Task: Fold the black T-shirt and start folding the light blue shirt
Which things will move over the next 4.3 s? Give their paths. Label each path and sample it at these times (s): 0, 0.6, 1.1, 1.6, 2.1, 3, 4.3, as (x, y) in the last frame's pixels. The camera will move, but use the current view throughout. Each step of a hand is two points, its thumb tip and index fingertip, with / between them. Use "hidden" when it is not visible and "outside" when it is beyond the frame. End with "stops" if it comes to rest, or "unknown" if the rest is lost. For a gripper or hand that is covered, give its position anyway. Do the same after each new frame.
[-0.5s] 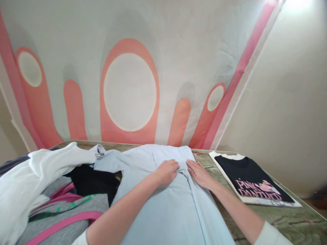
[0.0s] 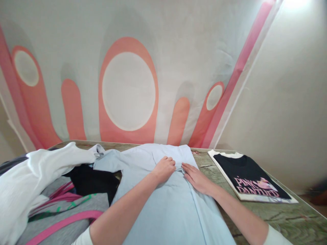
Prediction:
light blue shirt: (166, 193) (166, 194) (169, 190) (169, 186) (173, 189) (175, 191) (172, 190)
left hand: (175, 169)/(174, 172) (183, 177)/(183, 167) (180, 161)/(181, 154) (199, 192)/(198, 179) (206, 212)/(203, 200) outside (214, 214)/(209, 193)
right hand: (186, 175)/(181, 167) (191, 171)/(188, 164) (191, 160)/(189, 154) (195, 163)/(192, 158) (220, 217)/(209, 200) (222, 198)/(213, 189) (228, 232)/(222, 204)

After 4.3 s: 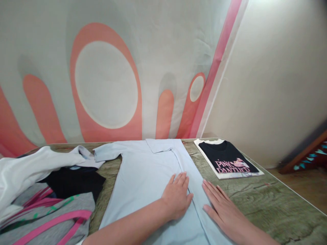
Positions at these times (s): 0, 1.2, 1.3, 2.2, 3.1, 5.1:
light blue shirt: (153, 181) (149, 189) (149, 189) (149, 189) (145, 187) (164, 177)
right hand: (206, 208)/(202, 186) (198, 204)/(189, 192) (186, 181)/(181, 171) (180, 177)/(178, 166) unknown

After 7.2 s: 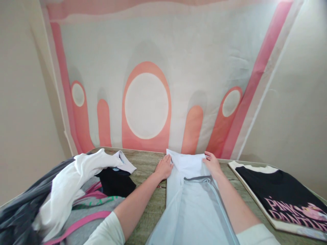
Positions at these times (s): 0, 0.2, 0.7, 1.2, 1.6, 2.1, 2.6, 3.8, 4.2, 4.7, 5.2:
light blue shirt: (194, 196) (194, 196) (194, 196) (194, 198) (194, 198) (195, 198) (193, 199) (200, 207) stops
left hand: (173, 164)/(172, 157) (174, 165)/(172, 158) (173, 158)/(173, 153) (179, 172)/(178, 164) (179, 173)/(178, 164) (178, 171)/(176, 162) (173, 170)/(174, 166) outside/(196, 234) outside outside outside
right hand: (203, 159)/(204, 153) (207, 162)/(204, 158) (203, 162)/(203, 160) (206, 160)/(205, 156) (209, 161)/(207, 157) (187, 170)/(193, 166) (186, 166)/(190, 163) (187, 167)/(190, 165) (199, 161)/(200, 157) (201, 163)/(204, 163) (201, 165)/(204, 161)

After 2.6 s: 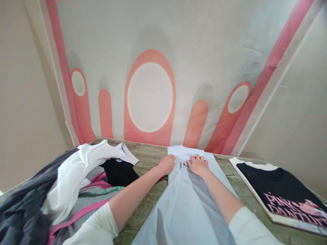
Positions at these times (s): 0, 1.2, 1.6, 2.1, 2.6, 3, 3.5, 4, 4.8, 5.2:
light blue shirt: (193, 191) (202, 198) (200, 198) (200, 198) (200, 197) (200, 198) (200, 199) (201, 201) (203, 203) (204, 202)
left hand: (175, 163)/(176, 159) outside/(199, 223) outside outside outside (181, 244)/(184, 211) (177, 230)/(178, 213) (174, 202)/(176, 197) (184, 174)/(185, 165) (182, 172)/(185, 164)
right hand: (187, 160)/(191, 157) (189, 161)/(192, 159) (201, 156)/(202, 152) (203, 158)/(205, 158) (203, 159)/(205, 155) (183, 166)/(187, 172) (186, 172)/(189, 175) (197, 216)/(189, 203) outside outside

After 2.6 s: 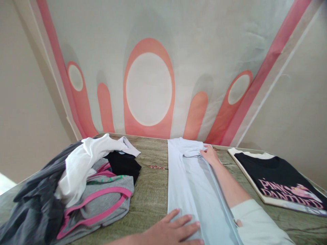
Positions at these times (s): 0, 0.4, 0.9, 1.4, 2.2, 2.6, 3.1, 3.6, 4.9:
left hand: outside/(204, 242) (180, 221)/(182, 195) (176, 210)/(177, 196) (173, 188)/(175, 183) (183, 164)/(184, 156) (182, 162)/(184, 155) (182, 165)/(183, 156) (175, 161)/(175, 153) (181, 193)/(180, 175)
right hand: (201, 150)/(204, 146) (182, 157)/(186, 162) (185, 162)/(188, 165) (194, 199)/(188, 188) (198, 242)/(200, 242) outside outside unknown

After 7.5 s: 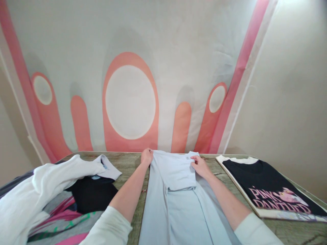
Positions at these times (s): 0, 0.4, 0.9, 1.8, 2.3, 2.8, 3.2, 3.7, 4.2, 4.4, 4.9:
left hand: (152, 151)/(153, 152) (172, 167)/(169, 160) (196, 185)/(184, 163) (192, 185)/(191, 175) (191, 181)/(188, 173) (151, 159)/(152, 153) (157, 161)/(158, 156) (158, 160)/(157, 155) (157, 163)/(160, 160) (160, 163)/(160, 158) (159, 161)/(159, 156)
right hand: (193, 164)/(191, 159) (192, 164)/(191, 160) (187, 159)/(186, 155) (193, 163)/(192, 163) (191, 161)/(190, 158) (196, 160)/(194, 158) (195, 161)/(194, 162) (198, 161)/(196, 161) (194, 168)/(193, 160) (197, 179)/(189, 168) (199, 183)/(193, 177)

